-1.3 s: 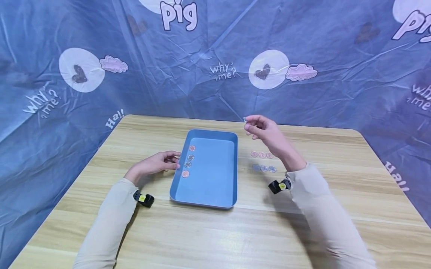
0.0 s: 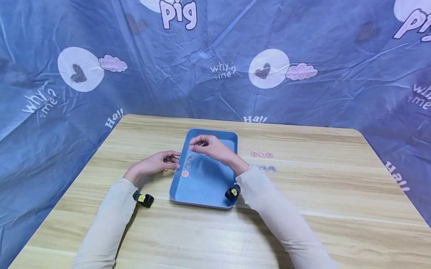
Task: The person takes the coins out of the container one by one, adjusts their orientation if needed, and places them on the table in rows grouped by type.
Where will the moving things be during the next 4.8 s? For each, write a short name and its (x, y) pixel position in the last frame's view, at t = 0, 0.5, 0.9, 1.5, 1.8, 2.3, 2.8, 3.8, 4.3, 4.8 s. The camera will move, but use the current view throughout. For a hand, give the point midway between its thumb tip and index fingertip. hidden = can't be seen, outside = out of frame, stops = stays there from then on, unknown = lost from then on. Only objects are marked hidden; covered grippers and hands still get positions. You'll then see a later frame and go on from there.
copper coin: (185, 173) (185, 173) (185, 173) (185, 174) (186, 174) (185, 174) (185, 175) (185, 164) (196, 155) (209, 147)
right hand: (193, 148) (185, 165) (186, 171) (188, 175) (189, 176) (188, 176) (189, 177) (188, 166) (199, 156) (213, 148)

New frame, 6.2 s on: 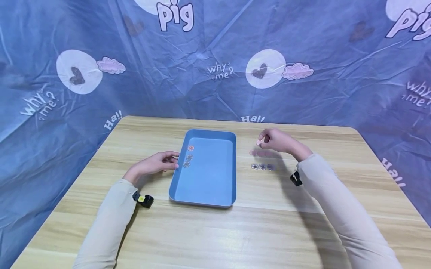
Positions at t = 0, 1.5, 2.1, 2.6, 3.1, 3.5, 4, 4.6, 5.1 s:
copper coin: (259, 142) (274, 154) stops
right hand: (265, 144) (280, 157) (281, 156) (284, 148) (275, 136) (255, 130) (226, 128) (204, 134) (193, 143)

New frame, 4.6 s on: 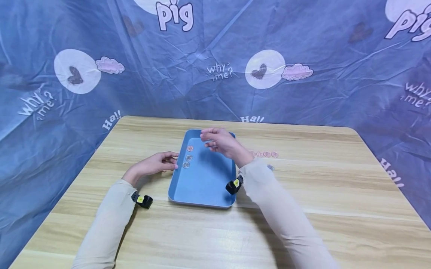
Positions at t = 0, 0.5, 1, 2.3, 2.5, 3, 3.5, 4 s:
right hand: (204, 135) (192, 144) (189, 152) (188, 167) (188, 167) (189, 168) (190, 168) (191, 160)

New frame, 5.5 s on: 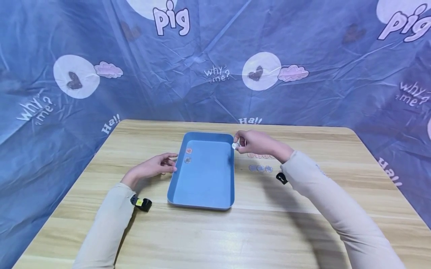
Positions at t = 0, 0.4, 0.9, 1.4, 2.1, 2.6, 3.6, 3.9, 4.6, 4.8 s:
silver coin: (235, 146) (254, 150) (274, 157) (277, 165) (278, 168) stops
right hand: (241, 147) (260, 151) (281, 158) (284, 168) (284, 170) (285, 171) (285, 148) (270, 141) (219, 138) (207, 139)

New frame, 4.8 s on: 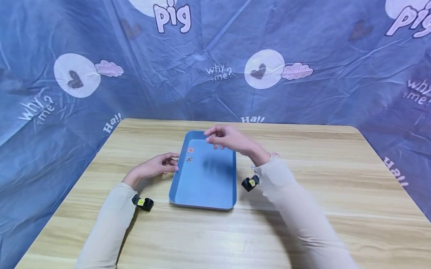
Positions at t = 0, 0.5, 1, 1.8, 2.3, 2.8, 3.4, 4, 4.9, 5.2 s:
silver coin: (189, 160) (189, 160) (189, 160) (189, 160) (190, 159) (189, 160) (188, 161) (186, 175) stops
right hand: (209, 138) (195, 144) (192, 155) (192, 159) (193, 161) (193, 162) (194, 164) (194, 164) (190, 177) (190, 178)

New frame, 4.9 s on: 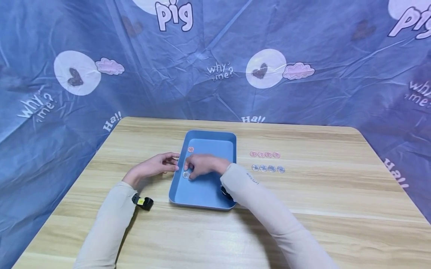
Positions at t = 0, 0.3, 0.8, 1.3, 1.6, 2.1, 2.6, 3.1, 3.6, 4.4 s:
silver coin: (187, 175) (186, 175) (186, 176) (188, 176) (187, 175) (185, 173) (184, 162) (192, 153) (209, 148) (248, 145)
right hand: (191, 177) (190, 178) (191, 178) (191, 177) (191, 176) (189, 173) (189, 162) (196, 152) (214, 149) (254, 145)

